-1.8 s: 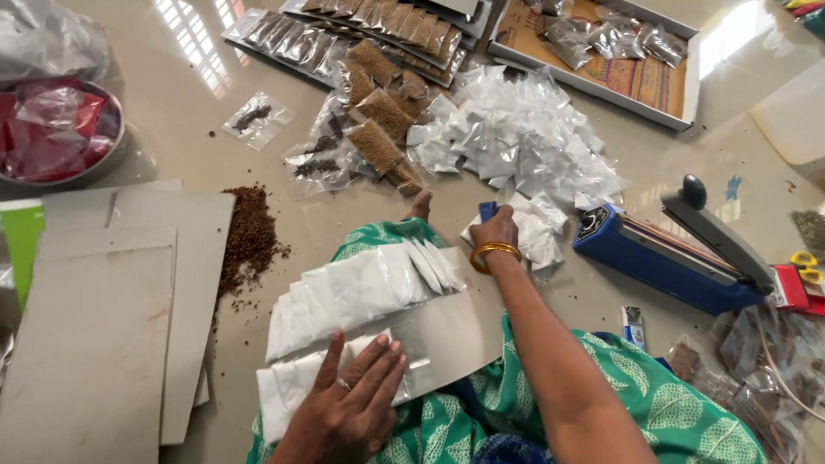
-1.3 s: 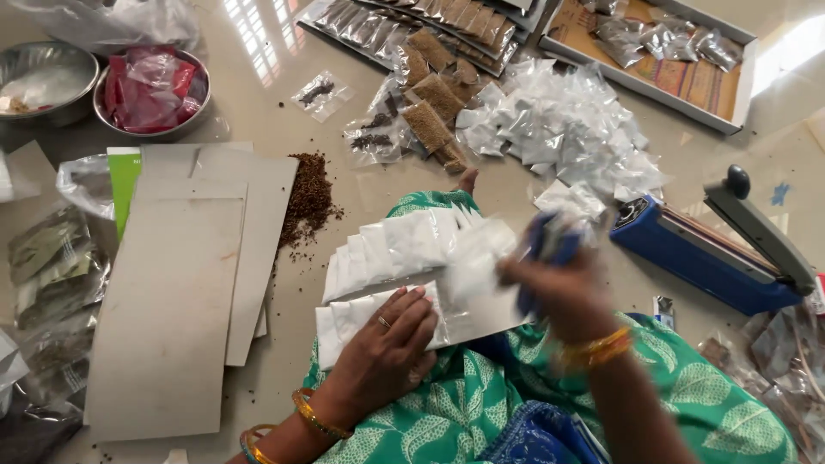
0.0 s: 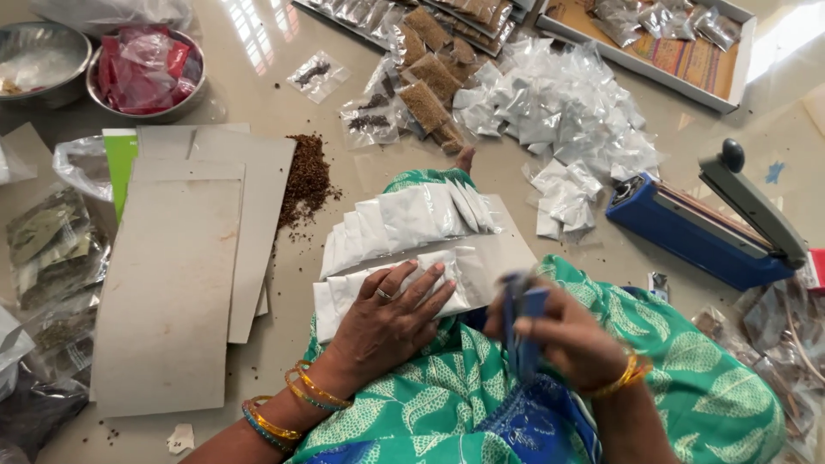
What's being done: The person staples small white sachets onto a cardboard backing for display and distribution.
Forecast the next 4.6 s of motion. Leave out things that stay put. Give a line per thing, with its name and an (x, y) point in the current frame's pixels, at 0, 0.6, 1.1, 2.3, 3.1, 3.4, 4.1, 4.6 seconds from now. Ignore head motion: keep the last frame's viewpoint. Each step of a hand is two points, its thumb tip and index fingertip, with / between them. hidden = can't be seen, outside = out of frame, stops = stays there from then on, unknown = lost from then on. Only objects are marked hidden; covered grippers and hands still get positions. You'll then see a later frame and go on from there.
blue hand stapler: (523, 325) (489, 321) (468, 337) (595, 265) (547, 178) (599, 158) (495, 270) (517, 275)
cardboard with rows of white sachets: (419, 260) (421, 263) (436, 275) (431, 258) (414, 245) (409, 246) (400, 248) (403, 254)
small white sachet: (451, 277) (450, 283) (443, 290) (433, 275) hidden hidden hidden hidden
small white sachet: hidden hidden hidden hidden hidden (556, 175) (436, 266) (439, 267)
left hand: (434, 322)/(451, 282) (438, 328)/(454, 293) (433, 342)/(457, 286) (435, 322)/(452, 279) (417, 315)/(447, 275) (423, 309)/(433, 278) (422, 308)/(441, 268) (425, 310)/(440, 269)
right hand: (522, 317)/(511, 274) (488, 294)/(471, 299) (473, 328)/(455, 305) (579, 247)/(593, 228) (555, 182)/(563, 169) (564, 174)/(584, 163) (463, 260)/(479, 251) (485, 258)/(511, 244)

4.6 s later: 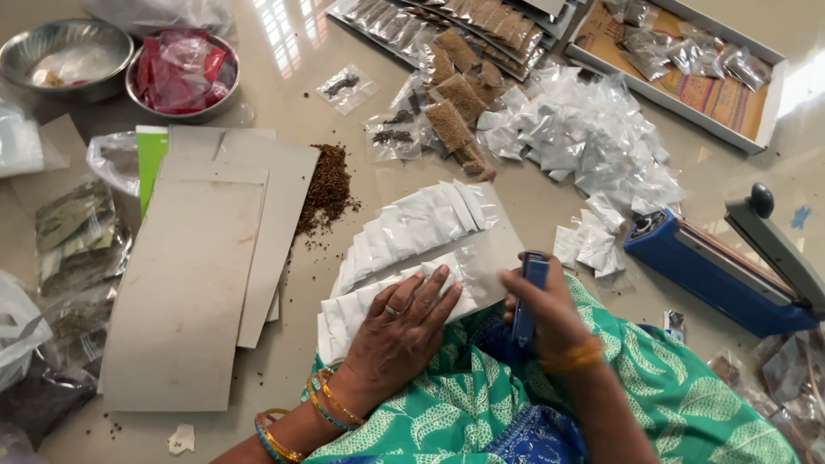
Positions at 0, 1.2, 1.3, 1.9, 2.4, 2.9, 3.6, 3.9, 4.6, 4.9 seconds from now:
blue hand stapler: (528, 296) (483, 325) (480, 326) (635, 250) (633, 195) (513, 259) (514, 348) (503, 306) (479, 309) (572, 300)
cardboard with rows of white sachets: (419, 268) (445, 271) (444, 272) (446, 257) (435, 253) (422, 257) (434, 254) (437, 256) (439, 261) (437, 249)
small white sachet: hidden hidden hidden hidden (581, 205) (462, 275) (462, 271) (463, 272) (457, 273) hidden
left hand: (437, 325)/(455, 286) (450, 306)/(471, 270) (451, 305)/(470, 272) (443, 321)/(470, 290) (443, 315)/(455, 286) (440, 315)/(463, 280) (447, 317)/(467, 275) (449, 316)/(467, 275) (443, 302)/(469, 272) (447, 306)/(468, 266)
right hand: (499, 277)/(524, 265) (472, 295)/(462, 288) (473, 295)/(469, 287) (594, 255)/(610, 260) (587, 207)/(607, 196) (483, 269)/(497, 256) (508, 335)/(489, 331) (500, 280)/(490, 290) (478, 284)/(468, 291) (588, 277)/(556, 270)

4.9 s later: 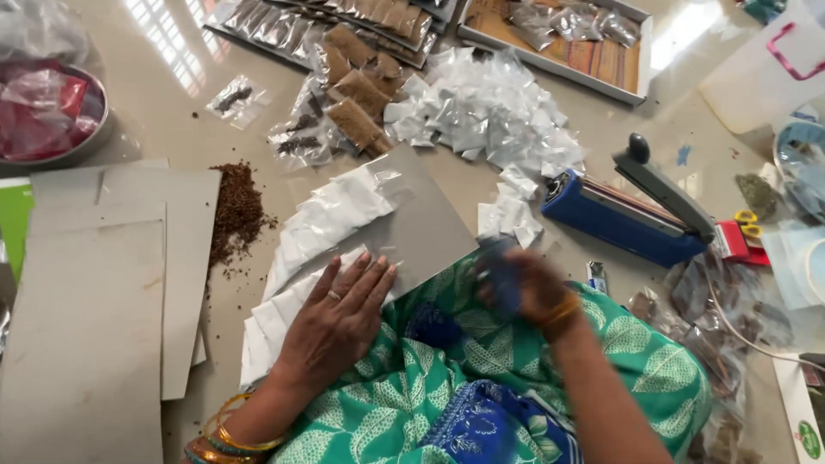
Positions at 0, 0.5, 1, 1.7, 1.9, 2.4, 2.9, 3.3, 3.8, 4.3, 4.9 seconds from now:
blue hand stapler: (500, 277) (567, 217) (508, 220) (447, 237) (471, 239) (455, 296) (417, 270) (436, 306) (514, 199) (562, 185) (452, 221)
cardboard with rows of white sachets: (355, 255) (357, 256) (358, 250) (342, 252) (346, 253) (354, 247) (356, 255) (369, 261) (356, 254) (349, 257) (337, 257)
small white sachet: hidden (537, 222) (442, 240) (393, 259) (389, 261) (392, 259) (386, 265) hidden hidden hidden hidden
small white sachet: hidden hidden hidden hidden hidden hidden hidden hidden hidden (523, 210) (417, 257)
left hand: (376, 310)/(389, 266) (381, 316)/(392, 271) (385, 313)/(384, 281) (385, 304)/(399, 273) (386, 305)/(399, 273) (387, 305)/(405, 272) (387, 307)/(398, 273) (399, 302)/(415, 254) (394, 302)/(404, 263) (390, 303)/(398, 267) (390, 297)/(407, 261)
right hand: (509, 253)/(482, 251) (554, 219)/(555, 225) (485, 236)/(488, 208) (424, 249)/(429, 232) (442, 251)/(453, 230) (435, 276)/(434, 297) (413, 259)/(413, 264) (419, 282)/(422, 256) (488, 201)/(520, 205) (538, 195)/(561, 185) (432, 244)/(438, 225)

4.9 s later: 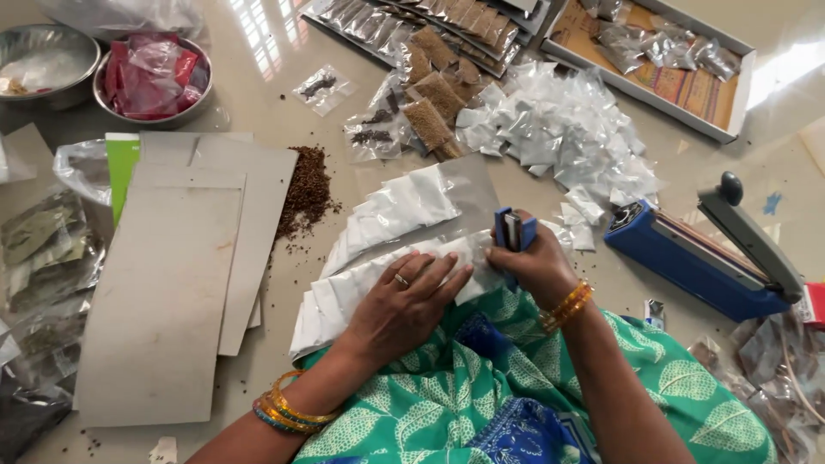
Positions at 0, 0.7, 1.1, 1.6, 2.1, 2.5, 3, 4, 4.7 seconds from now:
blue hand stapler: (512, 235) (513, 238) (531, 330) (515, 318) (494, 275) (478, 262) (498, 299) (539, 254) (659, 329)
cardboard with rows of white sachets: (397, 251) (403, 251) (414, 254) (413, 252) (406, 247) (402, 253) (416, 259) (416, 266) (482, 296)
small white sachet: (473, 264) (471, 259) (469, 257) (466, 251) (461, 250) (456, 254) (465, 256) (468, 259) (558, 323)
left hand: (442, 300)/(466, 267) (446, 301)/(464, 264) (448, 305)/(466, 262) (453, 301)/(478, 271) (451, 300)/(476, 270) (447, 300)/(468, 271) (449, 301)/(475, 271) (450, 302)/(477, 271) (327, 295)/(325, 274)
right hand: (488, 254)/(496, 236) (487, 246)/(494, 236) (523, 309)/(510, 290) (506, 291)/(493, 299) (492, 244)/(481, 255) (476, 249)/(472, 262) (497, 266)/(482, 277) (526, 240)/(508, 238) (608, 327)/(628, 303)

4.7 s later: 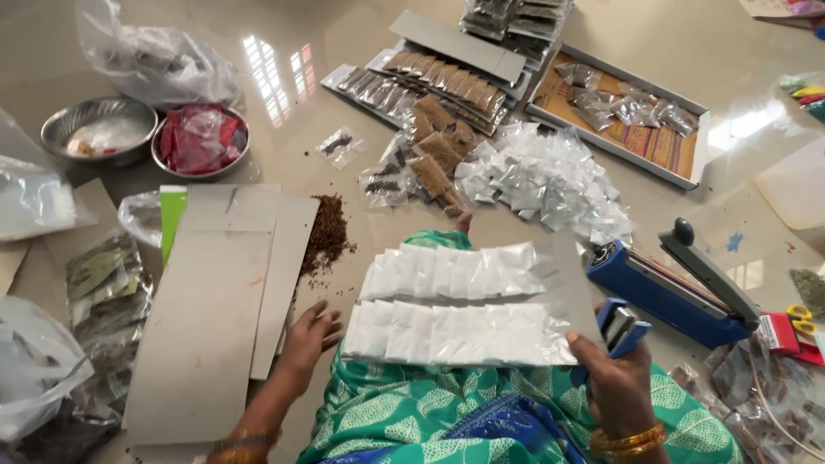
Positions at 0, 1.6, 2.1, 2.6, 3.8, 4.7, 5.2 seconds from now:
blue hand stapler: (619, 333) hidden hidden (548, 365) (566, 268) (569, 259) (575, 272)
cardboard with rows of white sachets: (464, 303) (368, 109) (402, 107) (396, 102) stops
bunch of white sachets: (490, 180) (490, 180) (490, 180) (490, 180) (518, 249) (521, 240) (521, 240)
left hand: (330, 318)/(328, 300) (317, 171)/(307, 147) (363, 151)/(358, 139) (360, 208)/(338, 180) (314, 320)/(279, 287) unknown

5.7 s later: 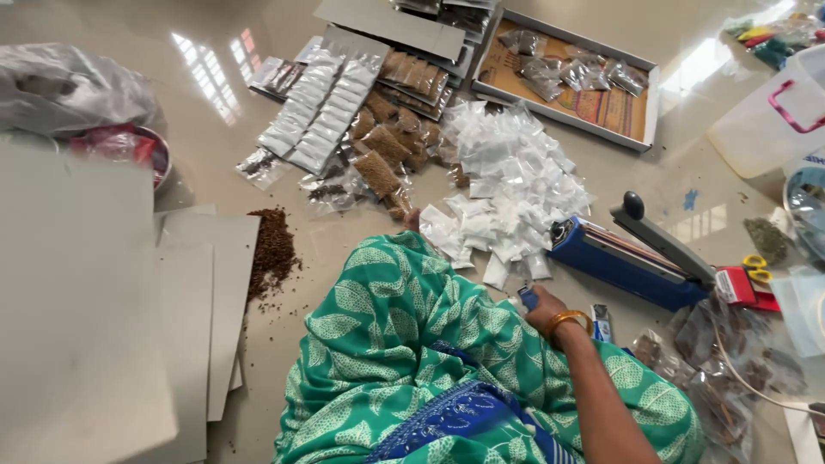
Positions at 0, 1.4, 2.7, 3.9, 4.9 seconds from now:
blue hand stapler: (528, 299) (468, 348) (463, 320) (397, 291) (392, 268)
plain grey cardboard sheet: hidden (430, 322) (440, 320) (453, 320) (472, 323)
small white sachet: hidden (425, 360) (423, 331) (356, 308) (377, 309)
right hand: (525, 312)/(529, 291) (452, 337)/(446, 326) (436, 323)/(450, 310) (387, 302)/(397, 276) (406, 315)/(392, 261)

